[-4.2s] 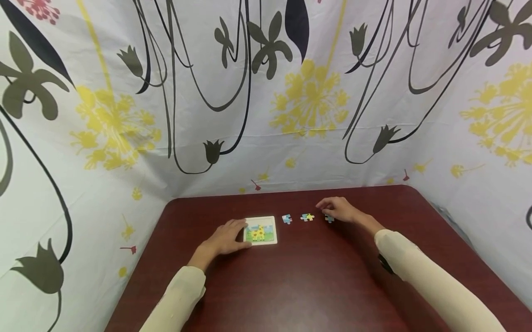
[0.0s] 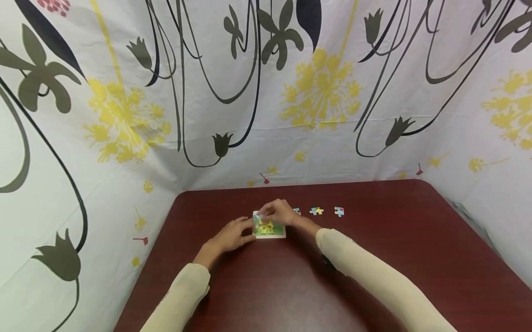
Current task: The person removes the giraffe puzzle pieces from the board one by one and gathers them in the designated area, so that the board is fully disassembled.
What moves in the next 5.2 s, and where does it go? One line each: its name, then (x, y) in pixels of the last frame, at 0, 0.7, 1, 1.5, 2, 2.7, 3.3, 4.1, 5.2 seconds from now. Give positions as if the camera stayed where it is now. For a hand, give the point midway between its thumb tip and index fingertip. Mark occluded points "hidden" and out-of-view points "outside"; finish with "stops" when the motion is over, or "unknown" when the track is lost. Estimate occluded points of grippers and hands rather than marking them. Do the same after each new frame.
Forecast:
blue, green and yellow puzzle piece: (259, 219) (265, 217) (272, 216) (285, 216) (297, 222) stops
right hand: (265, 218) (273, 217) (279, 215) (293, 214) (305, 220) (307, 223) (302, 221) (282, 218) (276, 220)

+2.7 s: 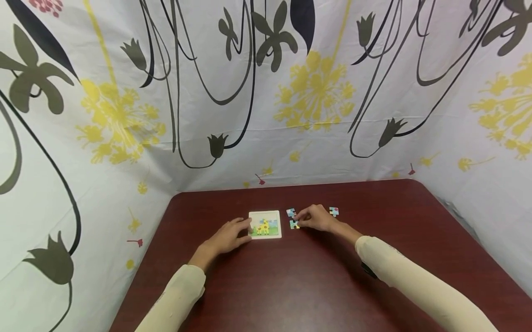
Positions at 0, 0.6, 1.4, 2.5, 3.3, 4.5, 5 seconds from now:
right hand: (302, 223) (298, 221) (278, 219) (272, 221) (271, 219) (270, 218) (276, 216)

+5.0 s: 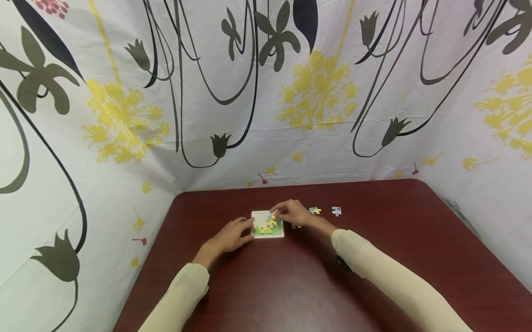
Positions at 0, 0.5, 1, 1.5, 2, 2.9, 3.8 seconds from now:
yellow giraffe body puzzle piece: (272, 220) (283, 220) (297, 222) (313, 223) (316, 226) stops
right hand: (279, 215) (290, 213) (304, 215) (320, 217) (325, 220) (297, 217) (282, 223)

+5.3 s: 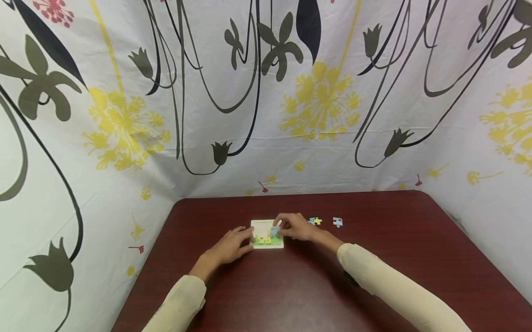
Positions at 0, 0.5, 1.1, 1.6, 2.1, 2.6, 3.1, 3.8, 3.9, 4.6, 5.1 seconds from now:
light blue puzzle piece: (275, 231) (283, 228) (302, 226) (324, 228) (336, 232) stops
right hand: (281, 230) (290, 229) (311, 226) (332, 228) (344, 231) (347, 232) (341, 227) (296, 227) (289, 230) (265, 237) (265, 238)

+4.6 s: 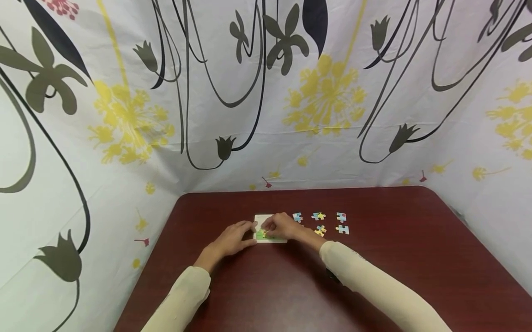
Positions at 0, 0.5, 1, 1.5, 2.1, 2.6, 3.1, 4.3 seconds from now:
green corner puzzle piece: (260, 235) (260, 235) (260, 235) (261, 234) (260, 234) (261, 233) (271, 233) (305, 244)
right hand: (269, 232) (269, 233) (270, 233) (270, 232) (268, 232) (267, 229) (278, 227) (311, 241)

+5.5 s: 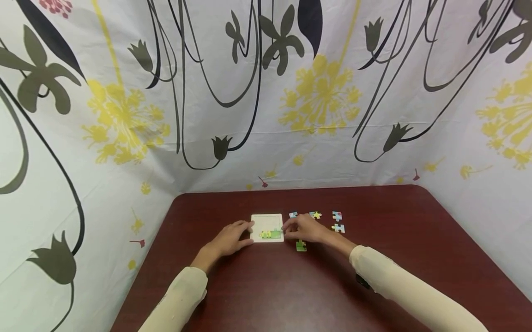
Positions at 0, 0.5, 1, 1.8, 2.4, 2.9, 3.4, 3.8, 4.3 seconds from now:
green and yellow giraffe legs puzzle piece: (267, 234) (267, 234) (266, 235) (265, 235) (265, 234) (268, 235) (279, 236) (299, 236) (318, 242)
right hand: (289, 234) (274, 231) (271, 234) (269, 236) (269, 234) (274, 234) (287, 233) (306, 234) (323, 241)

